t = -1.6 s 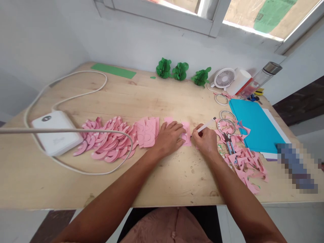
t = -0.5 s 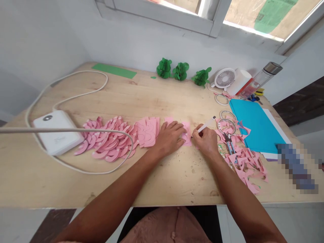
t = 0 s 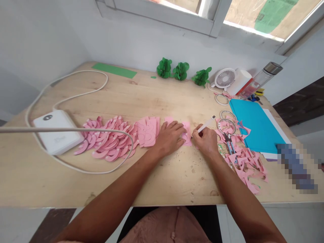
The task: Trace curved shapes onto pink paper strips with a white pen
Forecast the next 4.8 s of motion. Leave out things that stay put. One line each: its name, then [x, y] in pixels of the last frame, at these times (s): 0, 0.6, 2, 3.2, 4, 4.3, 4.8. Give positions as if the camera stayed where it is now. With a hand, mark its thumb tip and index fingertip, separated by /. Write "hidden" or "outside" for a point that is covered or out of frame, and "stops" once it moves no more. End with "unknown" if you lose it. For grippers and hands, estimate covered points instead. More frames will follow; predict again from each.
white pen: [204, 126] [203, 126] [203, 133] [198, 148] [210, 144] [207, 149] [202, 153]
right hand: [196, 131]/[195, 135] [195, 131]/[194, 135] [192, 131]/[189, 129] [192, 141]/[188, 137] [195, 137]/[194, 134] [192, 145]/[191, 143] [188, 148]/[188, 148]

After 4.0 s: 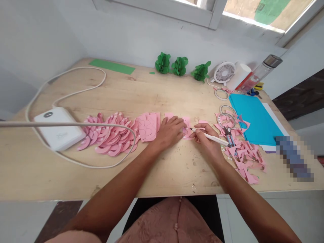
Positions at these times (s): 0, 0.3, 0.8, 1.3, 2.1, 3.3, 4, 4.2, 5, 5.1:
white pen: [210, 137] [207, 142] [202, 146] stops
right hand: [195, 131]/[194, 128] [193, 139]/[192, 137] [188, 142]/[188, 142] stops

